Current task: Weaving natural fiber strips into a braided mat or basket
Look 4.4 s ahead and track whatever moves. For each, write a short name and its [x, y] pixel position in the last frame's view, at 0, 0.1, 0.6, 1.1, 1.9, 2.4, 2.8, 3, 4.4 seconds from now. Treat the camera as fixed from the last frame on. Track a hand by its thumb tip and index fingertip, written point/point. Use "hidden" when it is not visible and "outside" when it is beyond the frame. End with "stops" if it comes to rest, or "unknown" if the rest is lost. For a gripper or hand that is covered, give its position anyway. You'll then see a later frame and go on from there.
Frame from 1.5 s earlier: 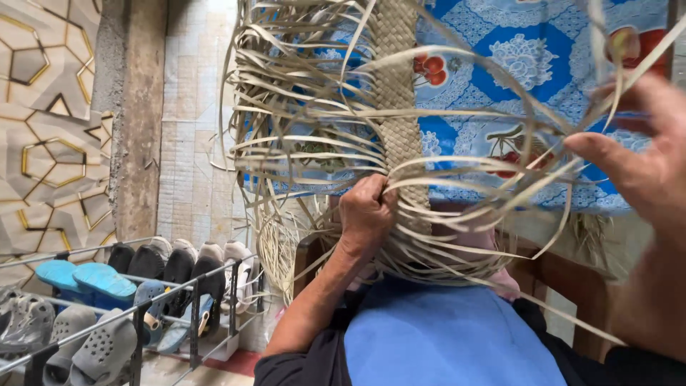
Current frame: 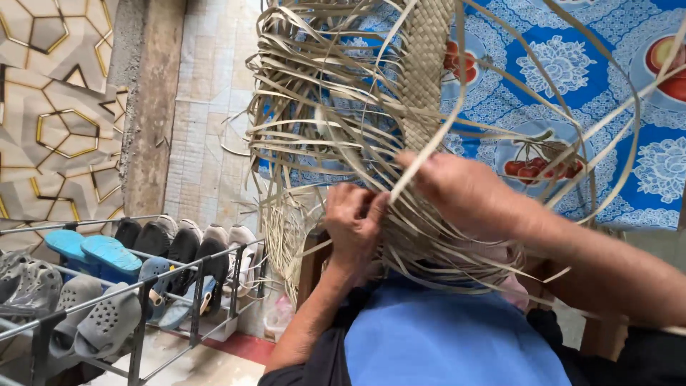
left hand: [392, 194]/[373, 202] [396, 194]/[379, 202] [401, 189]/[384, 203] [407, 200]/[386, 194] [383, 264]/[385, 247] [390, 213]/[380, 201] [390, 188]/[377, 192] [391, 194]/[383, 202] [395, 199]/[390, 203]
right hand: [417, 178]/[401, 159] [429, 126]/[413, 98] [407, 176]/[407, 180] [403, 167]/[404, 165] [406, 189]/[401, 186] [425, 153]/[420, 146] [446, 158]/[452, 128] [440, 165]/[449, 140] [410, 187]/[409, 159]

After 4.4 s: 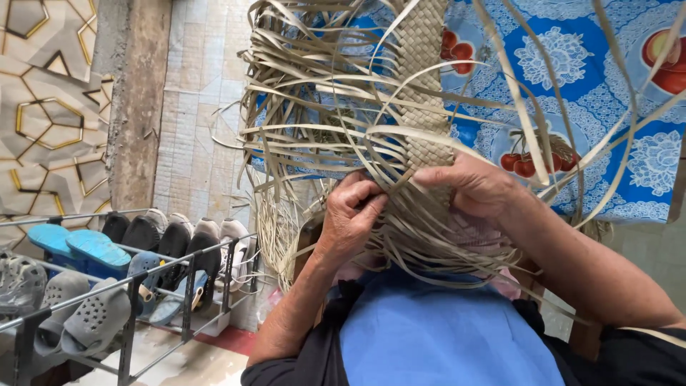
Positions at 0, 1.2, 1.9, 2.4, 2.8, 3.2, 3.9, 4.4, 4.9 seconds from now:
left hand: [390, 193]/[386, 197] [389, 191]/[386, 197] [393, 190]/[394, 189] [394, 184]/[397, 185] [395, 186]/[396, 188] [395, 189]/[398, 187] [396, 187]/[388, 201] [394, 181]/[391, 194] [404, 190]/[403, 191]
right hand: [406, 181]/[404, 153] [395, 180]/[400, 155] [394, 185]/[389, 179] [399, 210]/[401, 204] [424, 207]/[417, 207] [416, 214]/[413, 214] [403, 178]/[392, 176] [408, 208]/[411, 210] [420, 207]/[424, 207]

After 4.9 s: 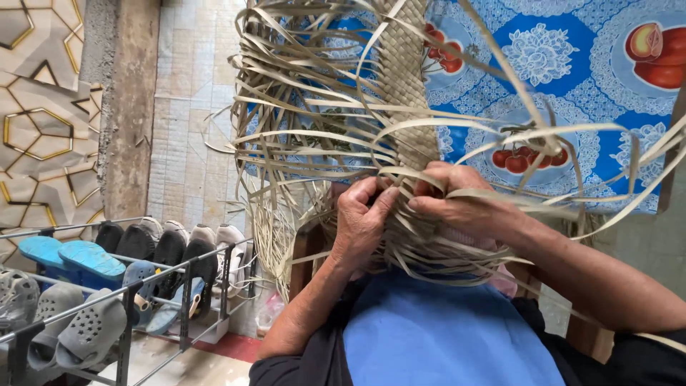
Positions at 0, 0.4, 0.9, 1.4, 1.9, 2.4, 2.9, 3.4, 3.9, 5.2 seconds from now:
left hand: [397, 188]/[396, 190] [394, 187]/[389, 189] [388, 179]/[389, 187] [400, 185]/[398, 188] [400, 187]/[394, 190] [394, 184]/[396, 184] [399, 172]/[392, 191] [410, 175]/[394, 198] [406, 180]/[405, 186] [390, 188]/[373, 197]
right hand: [414, 206]/[418, 205] [398, 183]/[384, 177] [413, 201]/[418, 205] [418, 195]/[445, 194] [407, 183]/[401, 195] [398, 175]/[397, 176] [421, 193]/[431, 199] [524, 272]/[555, 263] [472, 225]/[491, 219] [423, 173]/[408, 162]

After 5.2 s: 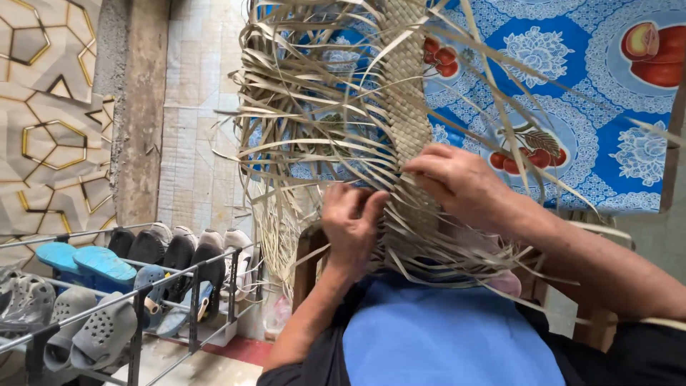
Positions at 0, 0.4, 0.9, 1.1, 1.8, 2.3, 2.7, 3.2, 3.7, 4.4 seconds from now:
partly woven fiber mat with loose strips: [408, 131] [406, 127] [405, 125] [405, 127] [408, 134] [403, 134] [411, 122] [486, 121] [481, 129] [472, 129]
left hand: [386, 193]/[371, 202] [395, 188]/[379, 205] [391, 193]/[379, 190] [415, 211]/[398, 167] [397, 213]/[369, 194] [396, 194]/[395, 192] [398, 194]/[400, 189] [438, 182]/[426, 189] [419, 186]/[414, 185] [418, 187]/[418, 190]
right hand: [418, 178]/[404, 167] [393, 184]/[398, 180] [405, 172]/[404, 169] [406, 183]/[402, 178] [433, 149]/[434, 131] [433, 137]/[424, 128] [418, 34]/[428, 24] [502, 106]/[503, 101] [467, 140]/[479, 134] [458, 138]/[467, 131]

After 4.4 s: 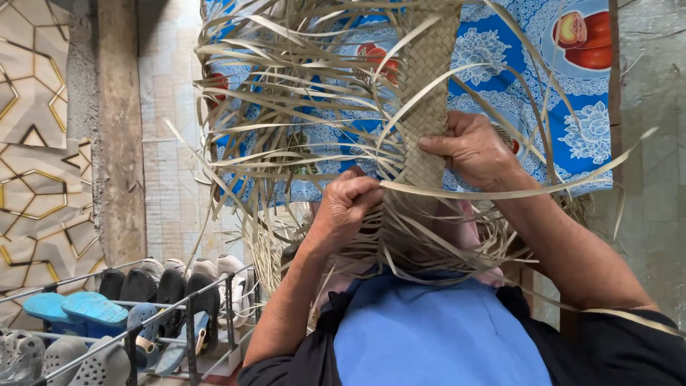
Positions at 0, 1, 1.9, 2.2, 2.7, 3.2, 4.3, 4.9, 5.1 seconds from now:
partly woven fiber mat with loose strips: [423, 129] [418, 128] [417, 138] [416, 138] [416, 139] [408, 136] [409, 137] [403, 135] [401, 134]
right hand: [411, 139]/[420, 131] [385, 190]/[382, 189] [396, 220]/[394, 217] [403, 219]/[404, 211] [404, 213]/[402, 209] [393, 196]/[381, 184] [408, 215]/[415, 219] [398, 200]/[384, 183] [393, 190]/[389, 184]

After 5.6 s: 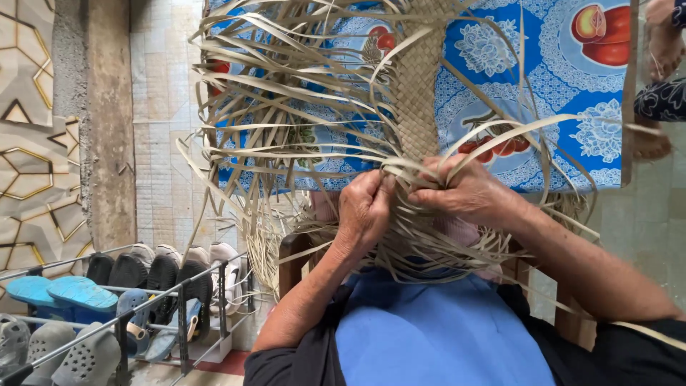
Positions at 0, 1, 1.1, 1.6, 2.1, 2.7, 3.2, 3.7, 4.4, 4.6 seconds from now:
left hand: [392, 179]/[391, 187] [404, 183]/[396, 189] [400, 181]/[395, 189] [399, 172]/[397, 179] [394, 174]/[384, 190] [404, 171]/[395, 185] [399, 174]/[395, 183] [316, 123]/[327, 134] [394, 190]/[372, 199] [391, 179]/[375, 195]
right hand: [409, 196]/[413, 198] [411, 181]/[405, 186] [408, 183]/[395, 175] [397, 169]/[392, 169] [411, 190]/[413, 190] [538, 243]/[566, 167] [417, 225]/[434, 201] [448, 223]/[448, 223] [405, 180]/[400, 169] [391, 177]/[394, 175]

